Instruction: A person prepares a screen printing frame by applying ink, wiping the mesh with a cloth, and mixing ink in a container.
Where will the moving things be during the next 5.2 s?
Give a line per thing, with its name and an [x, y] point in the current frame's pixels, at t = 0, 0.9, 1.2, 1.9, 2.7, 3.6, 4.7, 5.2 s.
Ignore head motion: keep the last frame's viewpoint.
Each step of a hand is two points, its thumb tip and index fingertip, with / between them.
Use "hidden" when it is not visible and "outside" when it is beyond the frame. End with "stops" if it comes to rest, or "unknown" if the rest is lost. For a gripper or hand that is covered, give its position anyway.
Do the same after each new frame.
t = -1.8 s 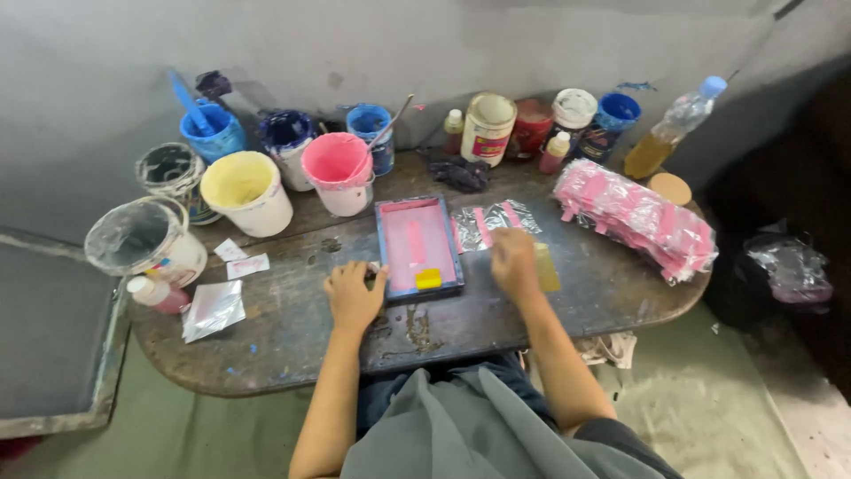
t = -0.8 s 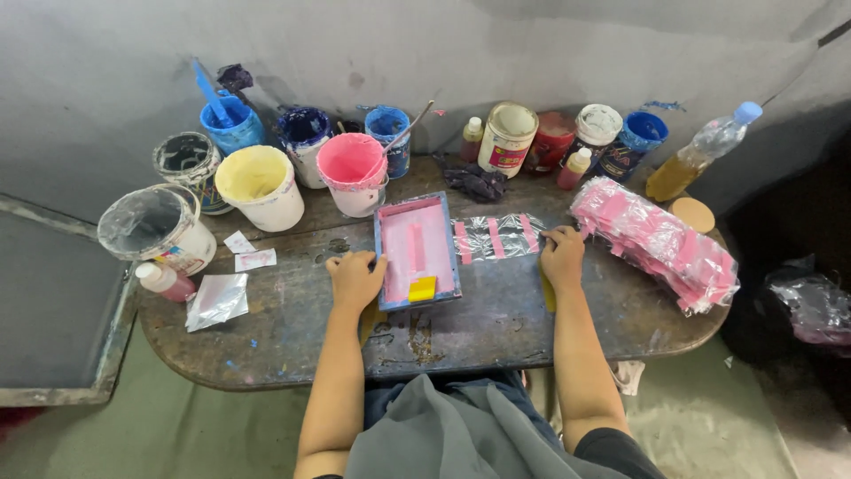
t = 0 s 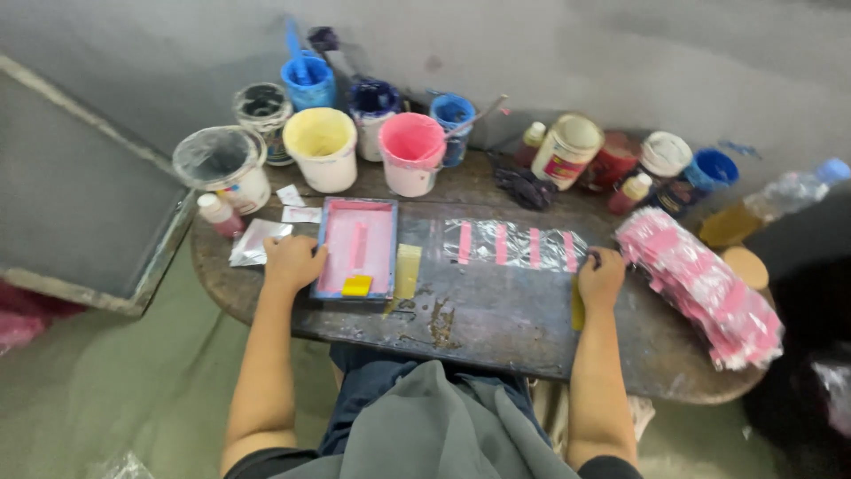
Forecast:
clear plastic sheet with pink stripes: [516, 246] [517, 247] [519, 245] [573, 247] [708, 266] hidden hidden hidden
dark purple cloth rag: [525, 188] [525, 188] [525, 188] [525, 188] [525, 188] [518, 182] [447, 195] [444, 249]
left hand: [326, 247]/[319, 254] [428, 230]/[427, 228] [455, 225]/[455, 218] [508, 203]/[513, 199] [649, 197]/[654, 199] [420, 206]/[425, 200] [401, 199]/[414, 200] [401, 201]/[419, 201]
right hand: [593, 257]/[591, 250] [594, 247]/[591, 230] [596, 243]/[591, 228] [655, 273]/[655, 269] [800, 316]/[802, 312] [522, 196]/[527, 189] [435, 212]/[427, 204] [443, 284]/[429, 274]

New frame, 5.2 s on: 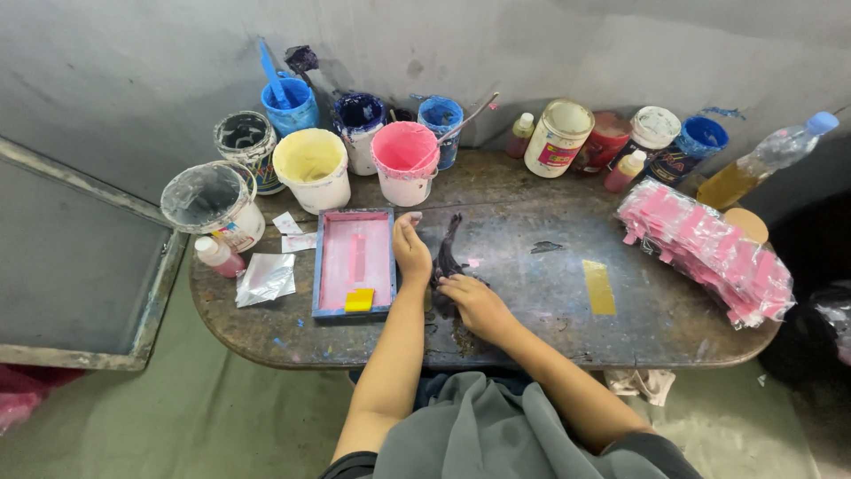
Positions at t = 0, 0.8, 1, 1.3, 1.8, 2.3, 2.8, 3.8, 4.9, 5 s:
dark purple cloth rag: [449, 261] [461, 211] [492, 240] [550, 246] [500, 235] [502, 253] [482, 232] [563, 226] [585, 220] [579, 230]
left hand: [400, 220]/[417, 216] [408, 218]/[422, 215] [419, 217]/[429, 219] [438, 233]/[440, 231] [442, 237]/[442, 234] [438, 236]/[441, 236] [429, 238]/[434, 221] [423, 235]/[430, 213] [418, 225]/[421, 213] [418, 225]/[422, 213]
right hand: [455, 297]/[440, 289] [464, 239]/[454, 226] [500, 271]/[489, 256] [551, 274]/[548, 260] [464, 241]/[459, 246] [483, 285]/[480, 284] [446, 235]/[444, 237] [522, 201]/[521, 202] [559, 233]/[557, 229] [549, 245]/[545, 239]

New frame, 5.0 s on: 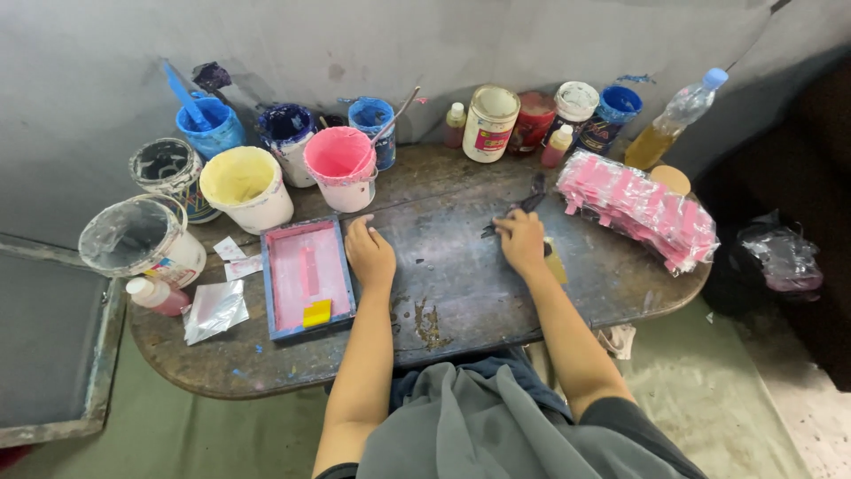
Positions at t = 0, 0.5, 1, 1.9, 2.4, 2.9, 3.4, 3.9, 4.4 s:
dark purple cloth rag: [524, 209] [505, 243] [515, 222] [456, 231] [472, 259] [480, 190] [401, 203] [527, 184] [530, 253]
left hand: [367, 230]/[369, 217] [373, 231]/[376, 221] [373, 233]/[376, 222] [370, 233]/[374, 222] [375, 232]/[377, 222] [370, 223]/[373, 219] [369, 221]/[372, 219] [376, 223]/[377, 220] [403, 239]/[400, 228]
right hand: [499, 228]/[494, 223] [480, 267]/[476, 267] [476, 219]/[475, 219] [414, 232]/[411, 232] [460, 300]/[449, 292] [454, 197]/[449, 187] [390, 234]/[375, 224] [515, 195]/[512, 180] [512, 293]/[504, 272]

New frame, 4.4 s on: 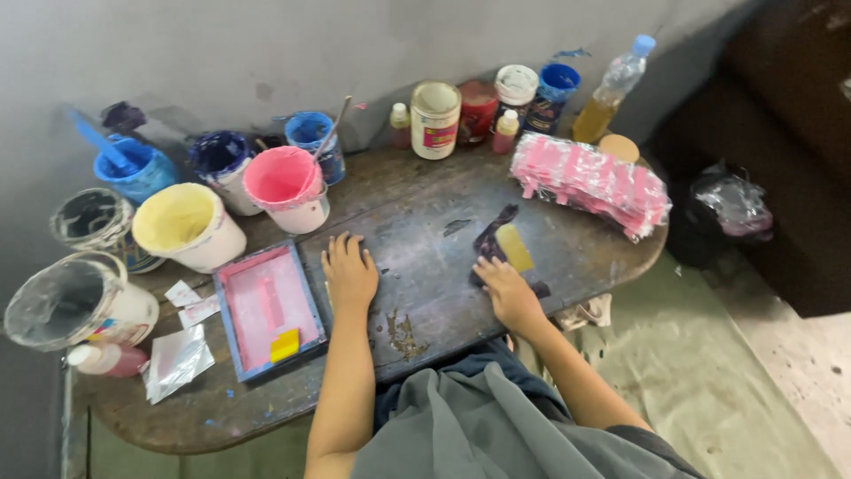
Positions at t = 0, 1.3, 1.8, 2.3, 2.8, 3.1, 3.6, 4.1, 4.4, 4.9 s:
small yellow squeegee: [285, 345] [285, 345] [285, 345] [285, 345] [284, 346] [284, 347] [252, 345] [186, 307] [184, 315] [188, 314]
dark purple cloth rag: [493, 245] [379, 267] [349, 243] [404, 277] [376, 268] [342, 287] stops
left hand: [364, 252]/[360, 241] [358, 307]/[345, 285] [352, 305]/[341, 286] [306, 362]/[304, 349] [284, 364]/[278, 355] [283, 363]/[283, 359] [242, 358]/[236, 354] [176, 318]/[173, 318] [173, 325]/[169, 323] [237, 386]/[226, 355]
right hand: [484, 286]/[473, 267] [358, 304]/[344, 290] [334, 270]/[313, 254] [423, 307]/[400, 293] [349, 294]/[329, 267] [310, 316]/[290, 315] [303, 355]/[294, 359] [307, 345]/[296, 354] [307, 340]/[296, 351] [331, 312]/[316, 313]

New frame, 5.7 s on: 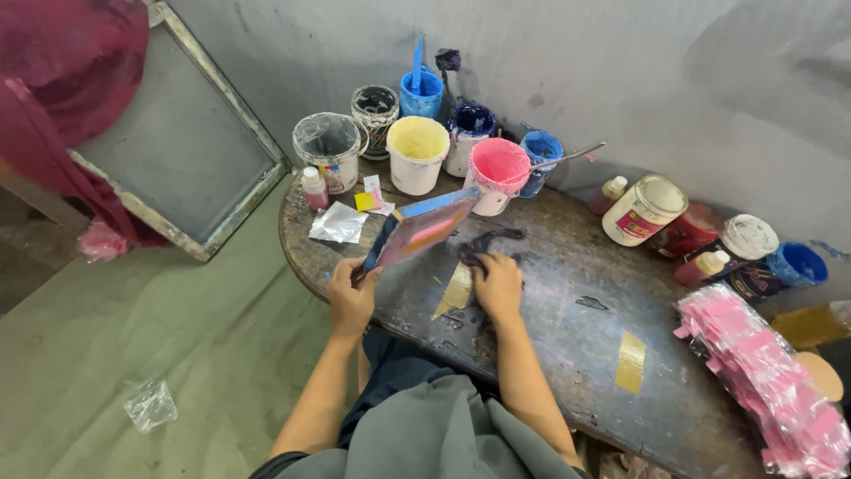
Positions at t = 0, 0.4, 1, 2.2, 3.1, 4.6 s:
small blue screen printing frame with pink mesh: [420, 229] [474, 248] [553, 233] [560, 223] stops
dark purple cloth rag: [484, 253] [573, 274] [603, 276] [584, 262] [581, 242] [564, 231]
left hand: [378, 266]/[364, 265] [421, 269]/[412, 266] [499, 233]/[496, 227] [514, 235]/[511, 228] stops
right hand: [477, 268]/[477, 259] [584, 278]/[592, 271] [612, 277]/[622, 269] [584, 259]/[585, 254] [576, 243]/[584, 234] [550, 252]/[549, 210]

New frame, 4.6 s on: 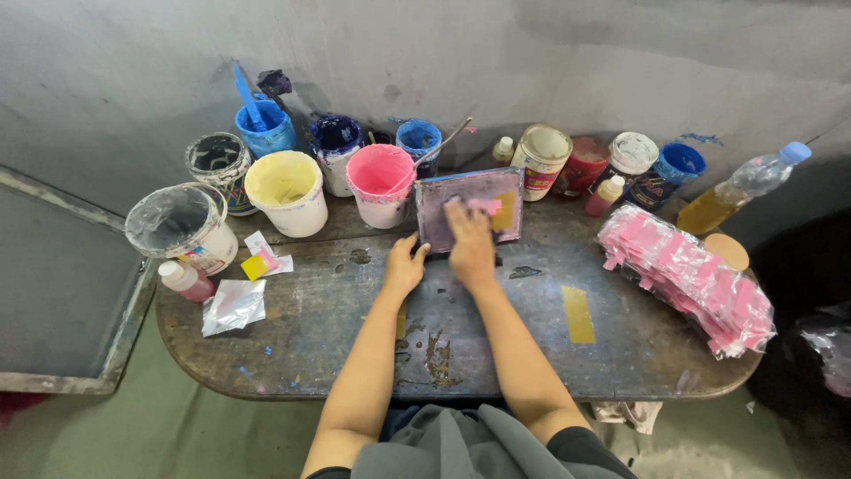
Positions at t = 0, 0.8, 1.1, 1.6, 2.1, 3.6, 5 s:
dark purple cloth rag: [468, 221] [463, 230] [463, 237] [462, 239] [503, 227] [493, 239] [484, 242]
right hand: [464, 244]/[447, 204] [434, 241]/[416, 205] [433, 248]/[418, 218] [443, 255]/[423, 223] [492, 230]/[492, 193] [470, 236]/[477, 201] [478, 236]/[475, 206]

